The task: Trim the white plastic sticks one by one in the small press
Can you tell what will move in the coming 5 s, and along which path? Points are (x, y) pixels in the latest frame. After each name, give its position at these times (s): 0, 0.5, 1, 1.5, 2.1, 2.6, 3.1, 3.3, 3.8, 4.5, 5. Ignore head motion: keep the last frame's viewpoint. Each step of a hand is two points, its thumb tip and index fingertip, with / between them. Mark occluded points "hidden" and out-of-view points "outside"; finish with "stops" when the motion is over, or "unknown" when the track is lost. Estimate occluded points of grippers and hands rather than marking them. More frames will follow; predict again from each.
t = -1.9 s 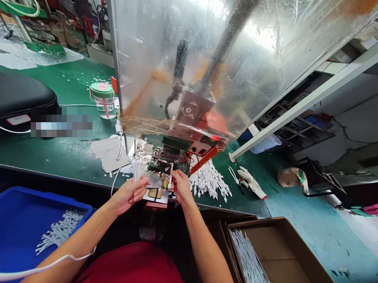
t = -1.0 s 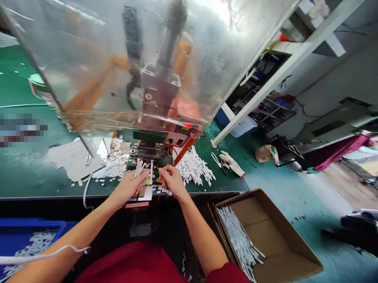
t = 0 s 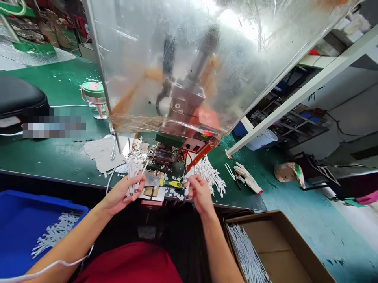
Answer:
bundle of white plastic sticks: (133, 177) (122, 180) (122, 181) (123, 180) (139, 174) (154, 169) (140, 179) (138, 178) (126, 180) (109, 185) (112, 185)
scraper with yellow-black handle: (164, 182) (164, 182) (164, 182) (164, 182) (164, 182) (164, 182) (164, 182) (164, 182) (161, 182) (161, 173) (185, 175)
white plastic stick: (187, 187) (160, 177) (160, 174) (160, 173) (159, 173) (161, 172) (152, 176) (150, 176) (138, 175) (122, 182) (124, 182)
left hand: (143, 176)/(144, 181) (133, 175)/(129, 186) (135, 177)/(123, 192) (137, 178)/(124, 193) (153, 173)/(154, 176) (164, 169)/(160, 177) (154, 180)/(148, 188) (152, 179)/(147, 188) (138, 178)/(133, 191) (121, 183)/(120, 195) (123, 183)/(123, 193)
right hand: (191, 175)/(191, 180) (160, 170)/(162, 177) (161, 168)/(163, 175) (161, 167)/(163, 173) (161, 166)/(163, 173) (190, 183)/(190, 189) (220, 178)/(219, 180) (219, 176)/(217, 178) (173, 186)/(171, 181) (174, 182)/(171, 174) (197, 183)/(192, 175)

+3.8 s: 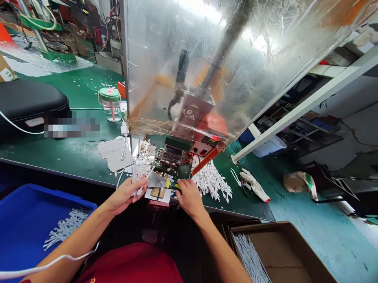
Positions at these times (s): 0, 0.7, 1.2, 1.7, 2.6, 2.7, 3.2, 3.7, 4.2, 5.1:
bundle of white plastic sticks: (136, 179) (121, 183) (123, 184) (124, 185) (135, 184) (136, 184) (135, 181) (133, 177) (130, 177) (147, 169)
scraper with yellow-black handle: (168, 184) (168, 175) (192, 178) (186, 172) (170, 183) stops
white plastic stick: (148, 175) (132, 181) (134, 181) (134, 181) hidden hidden hidden hidden hidden hidden
left hand: (148, 178)/(143, 190) (132, 181)/(130, 193) (134, 182)/(132, 192) (134, 183)/(133, 193) (145, 184)/(146, 185) (146, 183)/(145, 189) (144, 179)/(137, 192) (144, 175)/(138, 188) (140, 176)/(136, 188) (160, 174)/(160, 170)
right hand: (179, 189)/(177, 184) (181, 184)/(178, 176) (204, 186)/(198, 179) (194, 178)/(189, 171) (232, 192)/(230, 194) (232, 194)/(230, 195) (223, 185)/(224, 187) (166, 174)/(168, 181) (160, 169)/(161, 178) (167, 175)/(166, 177)

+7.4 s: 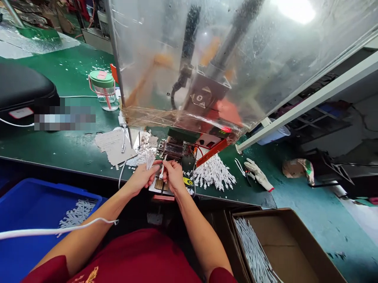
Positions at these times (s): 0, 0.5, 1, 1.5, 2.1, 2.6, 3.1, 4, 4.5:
bundle of white plastic sticks: (149, 163) (156, 161) (157, 168) (138, 172) (139, 175) (154, 167) (157, 166) (146, 176) (142, 173)
white plastic stick: hidden hidden (232, 161) (171, 171) (166, 168) (166, 168) (167, 168) hidden hidden
white plastic stick: hidden hidden hidden hidden hidden hidden hidden (230, 167) (180, 180)
left hand: (161, 165)/(162, 164) (169, 164)/(166, 168) (168, 167)/(163, 174) (150, 169)/(150, 173) (149, 170)/(152, 172) (168, 166)/(169, 168) (172, 165)/(169, 168) (150, 171)/(153, 165) (151, 164)/(151, 167)
right hand: (163, 160)/(165, 166) (224, 169)/(222, 170) (231, 162)/(230, 164) (173, 166)/(174, 174) (166, 161)/(168, 168) (172, 165)/(171, 170) (227, 168)/(225, 169) (229, 169)/(230, 172) (181, 172)/(183, 179)

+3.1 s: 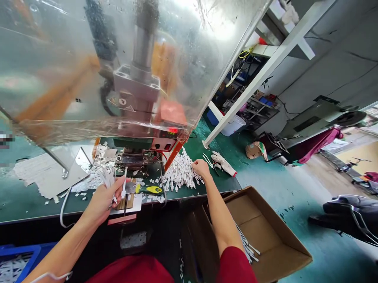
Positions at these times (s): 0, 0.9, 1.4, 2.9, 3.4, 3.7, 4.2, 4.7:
bundle of white plastic sticks: (109, 183) (94, 200) (88, 198) (108, 184) (108, 182) (98, 191) (84, 197) (86, 197)
white plastic stick: hidden (195, 164) (140, 191) (125, 180) (124, 179) (110, 182) hidden hidden
white plastic stick: hidden hidden hidden hidden hidden (199, 168) (145, 186) (126, 182)
left hand: (129, 178)/(128, 182) (101, 191)/(103, 184) (101, 183)/(99, 187) (127, 180)/(127, 180) (128, 180)/(123, 187) (113, 186)/(107, 197) (103, 183)/(95, 195) (105, 188)/(103, 190)
right hand: (195, 165)/(193, 166) (194, 166)/(196, 168) (139, 183)/(145, 190) (177, 177)/(176, 179) (199, 170)/(198, 172) (197, 166)/(198, 168) (145, 179)/(149, 186) (126, 173)/(131, 181)

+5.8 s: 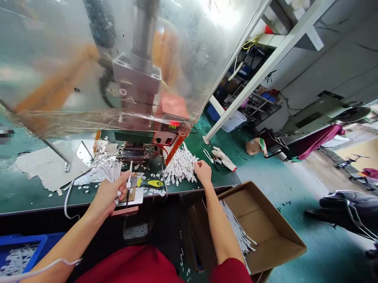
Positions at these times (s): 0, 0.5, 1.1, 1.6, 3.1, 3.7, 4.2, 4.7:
bundle of white plastic sticks: (113, 175) (103, 181) (94, 192) (97, 186) (92, 180) (70, 191) (97, 184) (99, 184)
white plastic stick: (130, 175) (121, 177) hidden hidden hidden hidden hidden hidden
white plastic stick: hidden (192, 156) (131, 176) (130, 176) hidden hidden hidden hidden
left hand: (133, 173)/(128, 179) (124, 178)/(116, 190) (108, 181)/(109, 181) (115, 180)/(110, 190) (115, 178)/(106, 193) (92, 184)/(90, 194) (115, 182)/(118, 179) (114, 179)/(114, 184)
right hand: (195, 163)/(195, 166) (190, 159)/(193, 161) (129, 170)/(135, 176) (129, 169)/(134, 175) (202, 162)/(202, 166) (149, 178)/(145, 177) (195, 161)/(194, 164) (195, 166)/(196, 171)

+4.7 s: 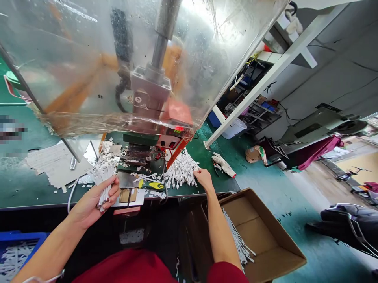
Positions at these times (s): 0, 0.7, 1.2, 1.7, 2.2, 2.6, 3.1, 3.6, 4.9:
bundle of white plastic sticks: (105, 182) (101, 182) (100, 182) (105, 181) (119, 178) (122, 176) (115, 179) (106, 181) (107, 183)
white plastic stick: hidden (190, 170) (136, 178) (136, 177) (135, 176) (136, 175) (130, 179) (122, 176) hidden
white plastic stick: hidden hidden hidden hidden hidden hidden hidden (194, 155) (138, 178)
left hand: (119, 178)/(118, 184) (117, 177)/(121, 179) (116, 177)/(121, 179) (121, 177)/(115, 190) (133, 175)/(133, 180) (140, 176)/(135, 180) (134, 184)/(127, 189) (123, 180)/(121, 187) (125, 179)/(126, 186)
right hand: (196, 171)/(196, 176) (187, 168)/(189, 168) (136, 170)/(140, 178) (135, 168)/(140, 177) (137, 171)/(140, 180) (195, 165)/(193, 167) (195, 165)/(193, 164) (193, 154)/(195, 155) (138, 167)/(140, 175)

